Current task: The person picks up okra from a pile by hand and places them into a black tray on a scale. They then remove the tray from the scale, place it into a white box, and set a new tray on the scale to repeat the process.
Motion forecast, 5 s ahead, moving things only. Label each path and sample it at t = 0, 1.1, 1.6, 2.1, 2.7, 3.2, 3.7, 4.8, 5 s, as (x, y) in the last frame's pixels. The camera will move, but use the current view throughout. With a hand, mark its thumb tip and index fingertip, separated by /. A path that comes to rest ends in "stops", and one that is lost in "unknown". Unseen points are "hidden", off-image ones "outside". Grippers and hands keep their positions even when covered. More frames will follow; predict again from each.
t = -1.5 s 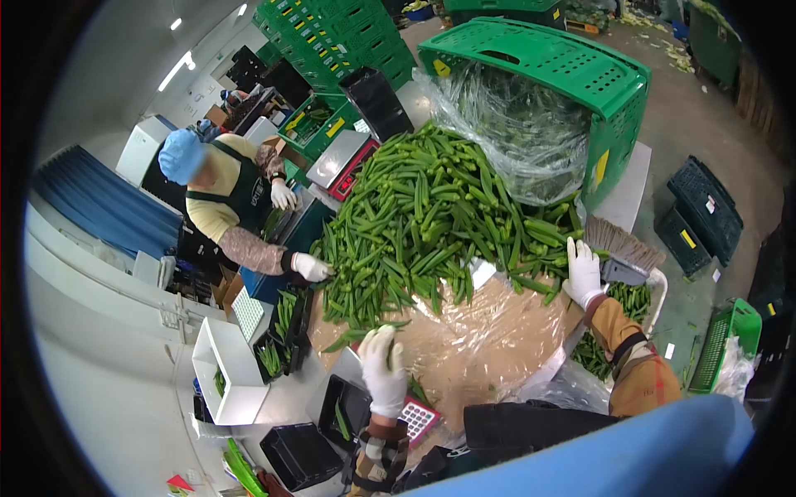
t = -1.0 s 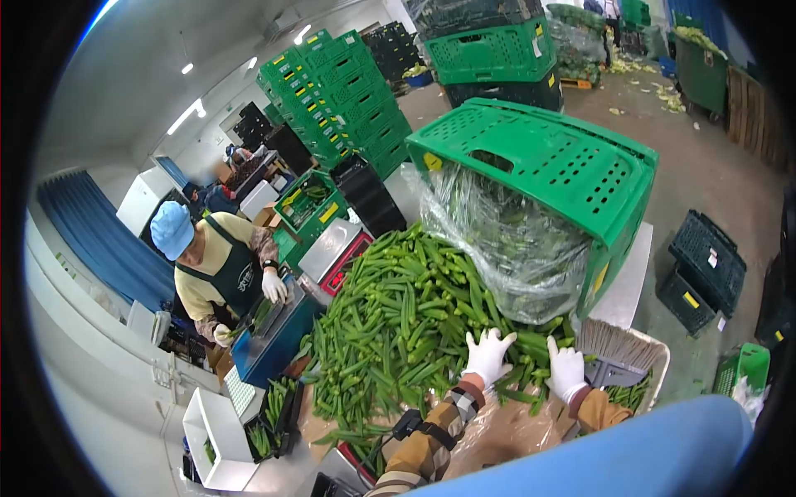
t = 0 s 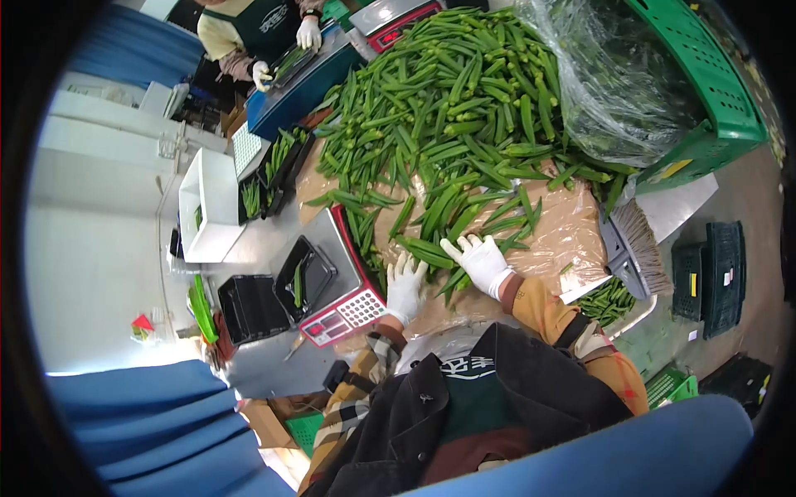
bunch of okra: hidden hidden hidden hidden (458, 312) (490, 232) (450, 273) (286, 288) (287, 282)
left hand: (423, 287)/(424, 258) (431, 311)/(411, 284) (417, 288)/(397, 272) (429, 300)/(432, 288) (455, 321)/(447, 308) (465, 247)/(455, 225) (438, 292)/(423, 271) (272, 291)/(272, 277) (283, 304)/(275, 297)
right hand: (468, 256)/(445, 238) (518, 292)/(531, 258) (490, 295)/(514, 258) (482, 290)/(511, 249) (502, 257)/(516, 248) (498, 253)/(518, 223) (477, 291)/(473, 266) (291, 292)/(293, 284) (351, 271)/(345, 270)

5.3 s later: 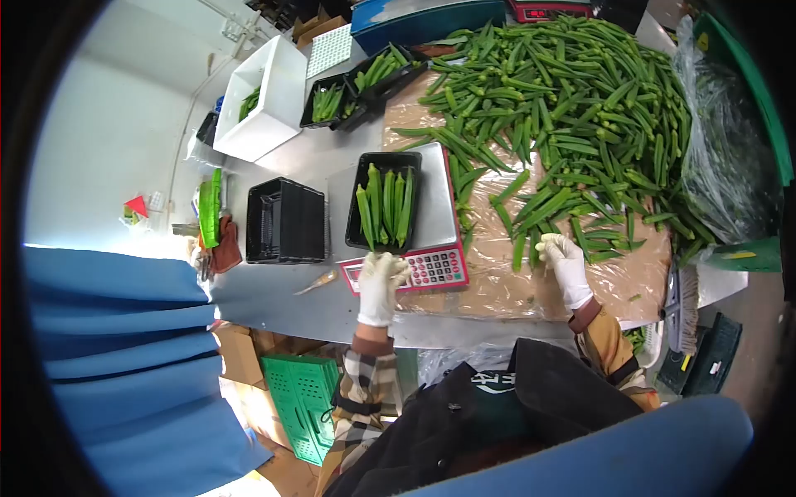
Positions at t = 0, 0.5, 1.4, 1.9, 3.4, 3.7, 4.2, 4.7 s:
black plastic tray: hidden hidden hidden hidden (288, 222) (287, 221) (389, 213) (390, 215)
left hand: (386, 255)/(386, 250) (501, 320)/(504, 308) (451, 309)/(457, 309) (316, 265)/(322, 261) (276, 230)/(279, 237) (262, 226)/(264, 225) (391, 257)/(389, 241) (539, 210)/(534, 182)
right hand: (548, 243)/(542, 237) (550, 246)/(558, 236) (486, 263)/(482, 265) (510, 286)/(511, 293) (513, 282)/(512, 290) (529, 275)/(528, 277) (565, 188)/(568, 185) (652, 246)/(651, 242)

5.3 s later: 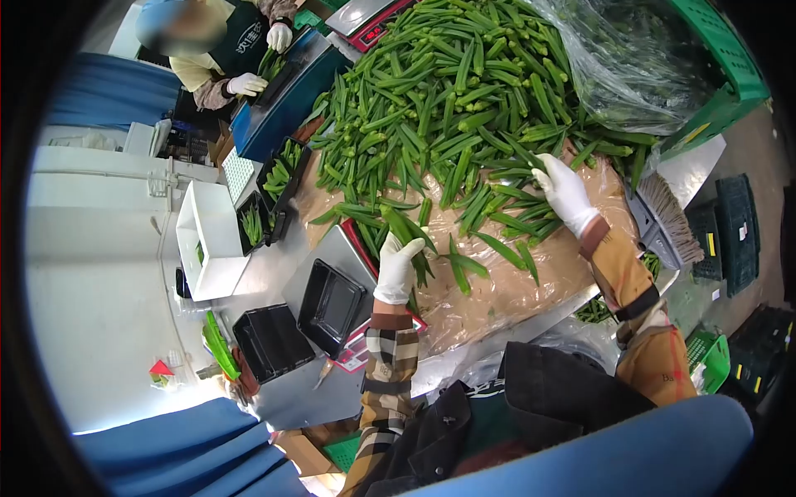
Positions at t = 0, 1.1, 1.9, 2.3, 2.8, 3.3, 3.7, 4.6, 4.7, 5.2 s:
bunch of okra: (405, 231) (473, 262) (422, 214) (486, 255) (457, 298) (319, 314) stops
okra pod: hidden hidden hidden hidden hidden hidden hidden (323, 295) (440, 291) hidden
left hand: (422, 242)/(418, 224) (464, 269)/(466, 249) (428, 225)/(411, 212) (461, 260)/(466, 241) (411, 293)/(441, 280) (286, 305)/(303, 295) (285, 375)/(290, 364) (334, 319)/(318, 309) (431, 327)/(419, 303) (450, 324)/(435, 295)
right hand: (535, 172)/(537, 159) (541, 249)/(541, 232) (549, 249)/(541, 234) (522, 252)/(512, 237) (468, 284)/(452, 284) (324, 316)/(324, 318) (482, 292)/(479, 292) (479, 291)/(478, 289) (483, 292)/(482, 283) (475, 293)/(472, 283)

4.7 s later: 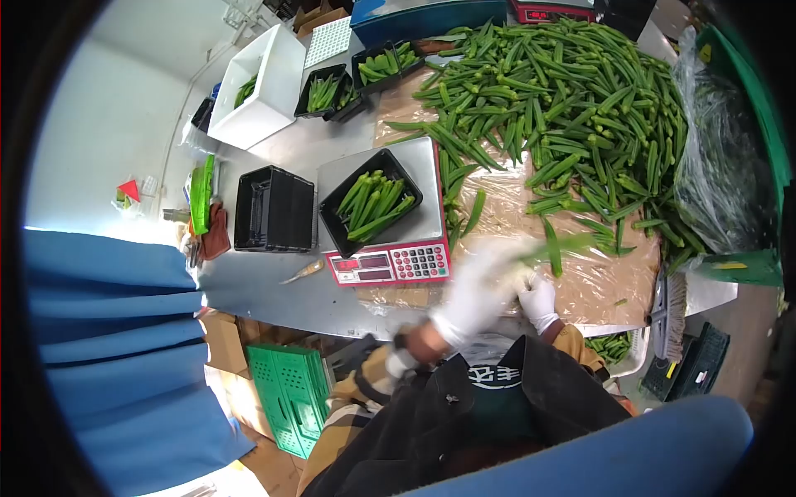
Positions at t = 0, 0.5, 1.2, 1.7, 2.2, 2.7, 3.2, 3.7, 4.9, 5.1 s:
black plastic tray: (371, 203) (371, 203) (371, 203) (371, 203) (371, 203) (379, 177) (386, 68) (393, 64) stops
bunch of okra: (374, 205) (374, 205) (374, 205) (374, 205) (374, 205) (384, 181) (386, 70) (392, 59) stops
okra pod: (475, 212) (475, 212) (475, 212) (480, 219) (365, 191) hidden hidden hidden hidden hidden
left hand: (525, 275)/(530, 247) (508, 285)/(517, 251) (440, 250)/(440, 232) (457, 274)/(446, 252) (382, 208)/(365, 186) (347, 205)/(348, 195) (361, 83)/(361, 83) (326, 101)/(318, 95) (476, 158)/(472, 120) (586, 121)/(581, 88)
right hand: (519, 277)/(521, 269) (523, 273)/(524, 263) (514, 239)/(513, 228) (473, 251)/(474, 245) (480, 291)/(476, 282) (508, 264)/(508, 261) (508, 261)/(509, 259) (509, 263)/(510, 260) (616, 120)/(639, 112) (614, 123)/(638, 112)

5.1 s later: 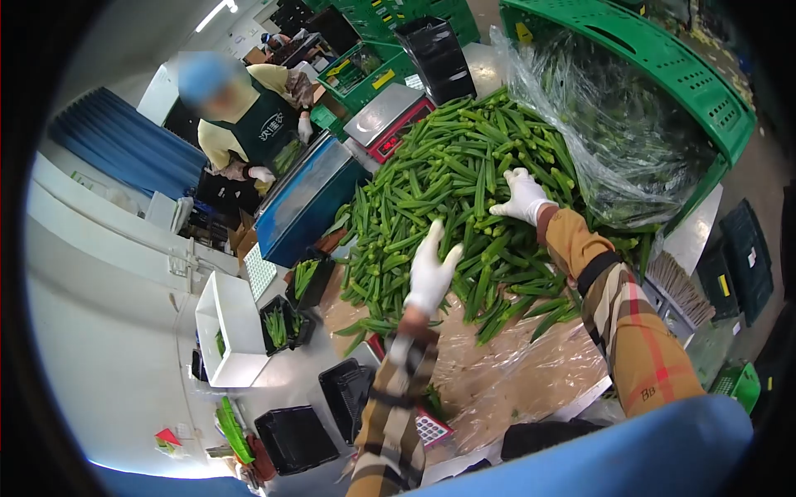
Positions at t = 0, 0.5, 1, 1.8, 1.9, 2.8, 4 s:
bunch of okra: hidden hidden hidden (486, 394) (485, 392) (456, 392) (506, 369)
left hand: (460, 249)/(437, 222) (498, 326)/(483, 283) (495, 426)/(492, 390) (490, 407)/(460, 392) (490, 404)/(454, 386) (468, 403)/(459, 396) (502, 407)/(495, 391)
right hand: (494, 212)/(509, 174) (513, 318)/(499, 281) (570, 359)/(542, 342) (567, 384)/(564, 370) (551, 379)/(552, 366) (567, 323)/(569, 304) (520, 374)/(519, 351)

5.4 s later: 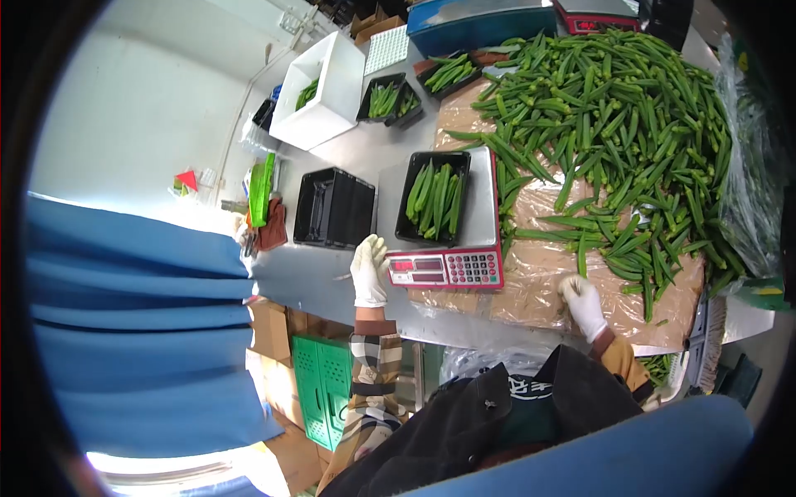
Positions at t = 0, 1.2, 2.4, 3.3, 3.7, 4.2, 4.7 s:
black plastic tray: hidden hidden (353, 189) (442, 219) stops
bunch of okra: hidden hidden hidden (577, 236) (591, 224) (589, 218) (555, 222)
bunch of okra: hidden hidden (645, 264) (639, 277) (632, 260) (626, 250) (637, 271)
left hand: (364, 241)/(372, 235) (423, 104)/(425, 102) (351, 213)/(348, 211) (579, 254)/(574, 235) (585, 239)/(589, 225) (579, 225)/(583, 196) (542, 244)/(537, 226)
right hand: (561, 286)/(561, 287) (561, 297)/(562, 294) (665, 275)/(676, 265) (636, 306)/(651, 287) (636, 278)/(646, 253) (629, 276)/(639, 256) (640, 260)/(631, 250)

